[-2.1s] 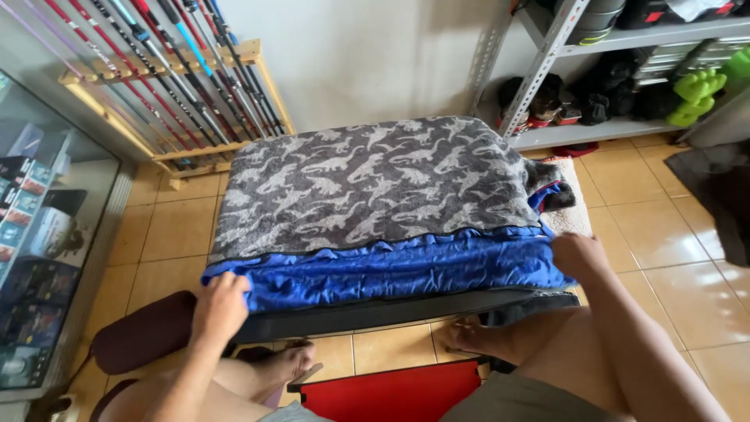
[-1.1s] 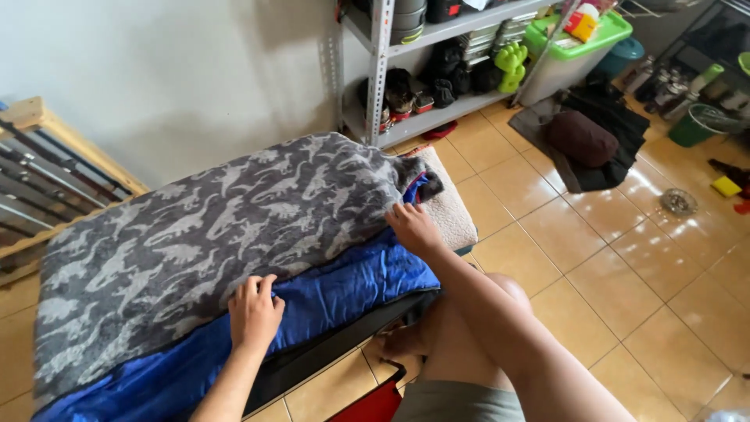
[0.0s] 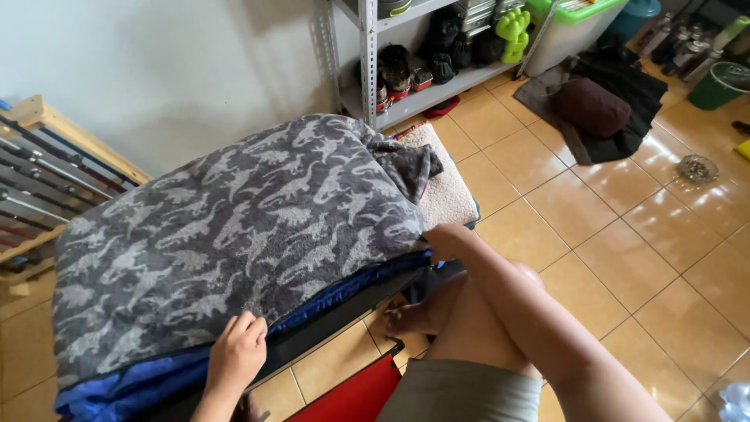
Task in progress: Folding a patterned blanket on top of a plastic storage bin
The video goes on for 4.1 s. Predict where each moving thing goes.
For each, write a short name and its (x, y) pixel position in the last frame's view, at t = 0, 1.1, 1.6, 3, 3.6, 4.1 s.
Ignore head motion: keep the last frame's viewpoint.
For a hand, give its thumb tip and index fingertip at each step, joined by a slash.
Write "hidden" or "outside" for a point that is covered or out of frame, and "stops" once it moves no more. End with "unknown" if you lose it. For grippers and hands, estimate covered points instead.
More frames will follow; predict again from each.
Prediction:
gray dinosaur-print blanket with blue lining: (234, 249) (225, 252) (225, 237) (305, 183) stops
left hand: (253, 338)/(256, 341) (247, 357)/(243, 354) (385, 248)/(382, 226) (406, 226)/(416, 206) (408, 216)/(411, 204) (428, 231)/(421, 206)
right hand: (436, 265)/(436, 250) (433, 209)/(431, 205) (426, 239)/(432, 223) (427, 202)/(423, 207) (434, 214)/(429, 186) (434, 218)/(425, 194)

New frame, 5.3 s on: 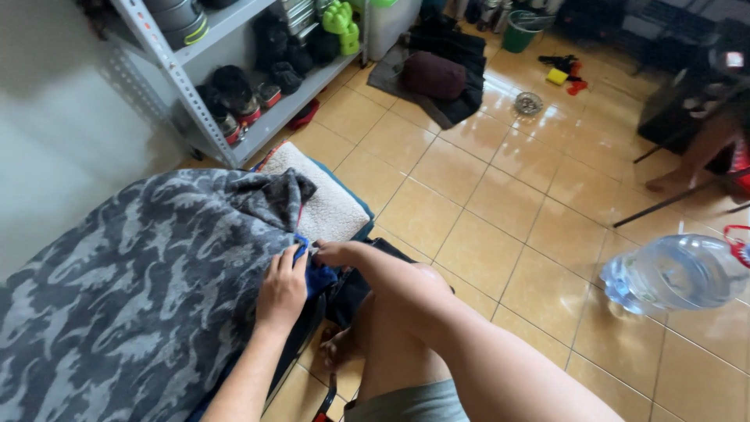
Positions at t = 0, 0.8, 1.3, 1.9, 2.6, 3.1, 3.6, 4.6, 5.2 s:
gray dinosaur-print blanket with blue lining: (135, 293) (118, 312) (108, 312) (102, 324) (98, 324) (99, 326) (98, 326) (71, 360) (56, 392)
left hand: (303, 264)/(305, 254) (305, 268)/(313, 245) (291, 236)/(296, 214) (310, 247)/(309, 230) (309, 237)/(307, 232) (317, 242)/(314, 237) (320, 260)/(312, 245) (197, 411)/(200, 395) (208, 417)/(215, 402)
right hand: (310, 266)/(316, 254) (310, 244)/(316, 254) (309, 243)/(310, 238) (318, 227)/(317, 229) (319, 229)/(323, 214) (314, 227)/(318, 219) (316, 237)/(317, 222) (318, 244)/(318, 241) (326, 232)/(317, 234)

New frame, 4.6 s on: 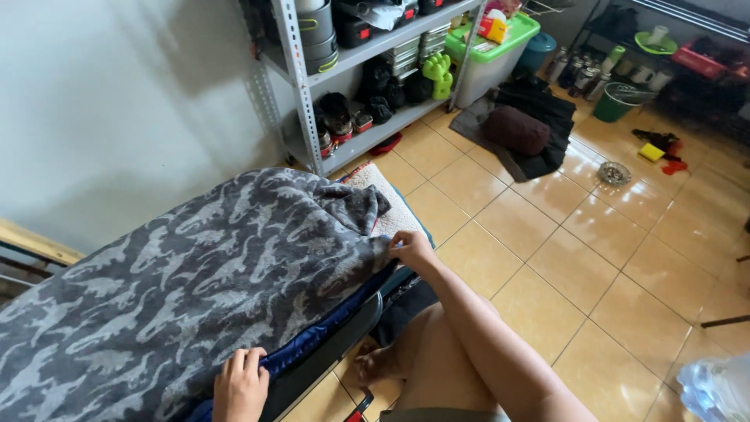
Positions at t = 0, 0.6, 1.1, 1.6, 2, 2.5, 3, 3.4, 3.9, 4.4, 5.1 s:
gray dinosaur-print blanket with blue lining: (187, 293) (173, 315) (173, 315) (181, 315) (173, 323) (164, 316) (178, 317) (174, 320) (182, 319) (185, 320) (171, 316)
left hand: (259, 370)/(264, 357) (268, 377)/(276, 366) (244, 390)/(253, 371) (230, 409)/(241, 397) (258, 392)/(260, 389) outside outside outside outside outside outside
right hand: (390, 253)/(391, 250) (399, 244)/(391, 244) (398, 248)/(392, 248) (402, 234)/(394, 230) (423, 220)/(415, 218) (415, 235)/(408, 231) (411, 239)/(403, 233) (409, 226)/(403, 219) (410, 238)/(406, 232) stops

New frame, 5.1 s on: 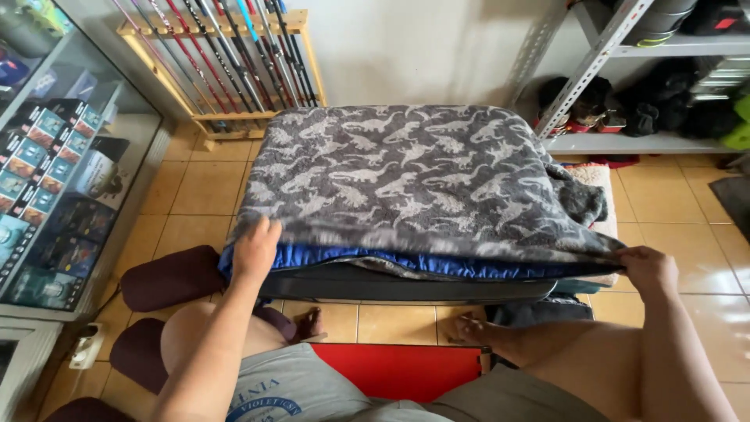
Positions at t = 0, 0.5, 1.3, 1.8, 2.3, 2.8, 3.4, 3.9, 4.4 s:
gray dinosaur-print blanket with blue lining: (401, 185) (397, 191) (408, 197) (399, 195) (402, 196) (393, 190) (393, 188) (392, 172) (395, 173)
left hand: (263, 234)/(272, 227) (275, 279)/(276, 271) (242, 269)/(248, 253) (219, 284)/(224, 276) (249, 294)/(246, 271) (291, 276)/(299, 260) (263, 258)/(269, 263) (201, 245)/(198, 220) (202, 212)/(212, 206)
right hand: (625, 261)/(617, 254) (620, 268)/(611, 261) (617, 270)/(613, 262) (614, 271)/(613, 264) (617, 263)/(621, 273) (530, 276)/(530, 252) (531, 261)/(519, 249) (604, 231)/(605, 213) (583, 254)/(577, 245)

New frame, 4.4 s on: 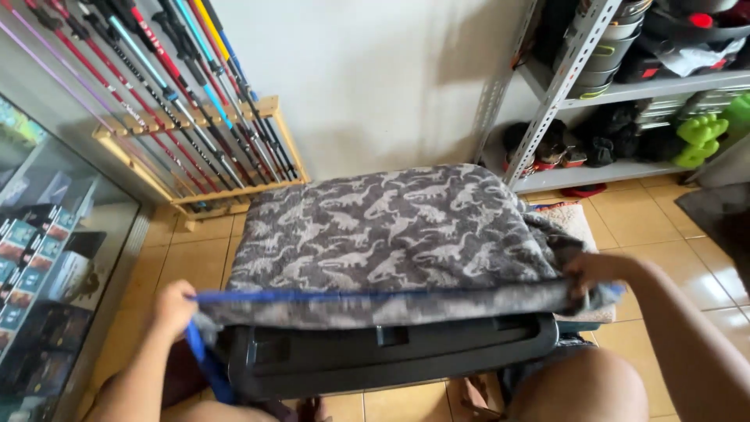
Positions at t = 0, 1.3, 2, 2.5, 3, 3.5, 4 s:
gray dinosaur-print blanket with blue lining: (381, 240) (370, 253) (380, 248) (375, 248) (369, 251) (372, 254) (377, 249)
left hand: (188, 306)/(198, 298) (259, 336)/(255, 330) (225, 321)/(226, 309) (220, 307)/(224, 297) (183, 310)/(189, 297) (198, 320)/(208, 320) (245, 325)/(247, 308)
right hand: (576, 297)/(568, 288) (413, 326)/(417, 323) (368, 332)/(364, 324) (378, 306)/(375, 305) (370, 328)/(376, 329) (377, 332)/(381, 333) (395, 317)/(390, 300)

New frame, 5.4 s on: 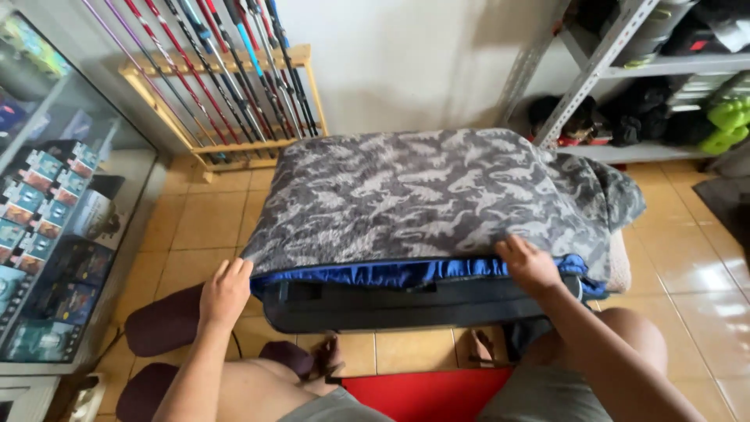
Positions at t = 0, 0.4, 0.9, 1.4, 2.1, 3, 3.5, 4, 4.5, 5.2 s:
gray dinosaur-print blanket with blue lining: (416, 202) (420, 206) (421, 206) (416, 204) (422, 204) (405, 207) (402, 207) (410, 211) (406, 215) (413, 211)
left hand: (241, 273)/(244, 279) (249, 290)/(255, 284) (343, 282)/(348, 265) (343, 274)/(344, 277) (331, 267)/(337, 257) (221, 269)/(222, 253) (226, 282)/(224, 262) (274, 267)/(265, 252) (257, 297)/(250, 255) (138, 310)/(136, 293)
right hand: (508, 252)/(503, 253) (501, 282)/(496, 266) (451, 284)/(451, 268) (450, 275)/(445, 273) (384, 274)/(382, 266) (419, 254)/(423, 259) (467, 268)/(465, 267) (312, 261)/(305, 245) (351, 251)/(338, 240) (324, 280)/(307, 260)

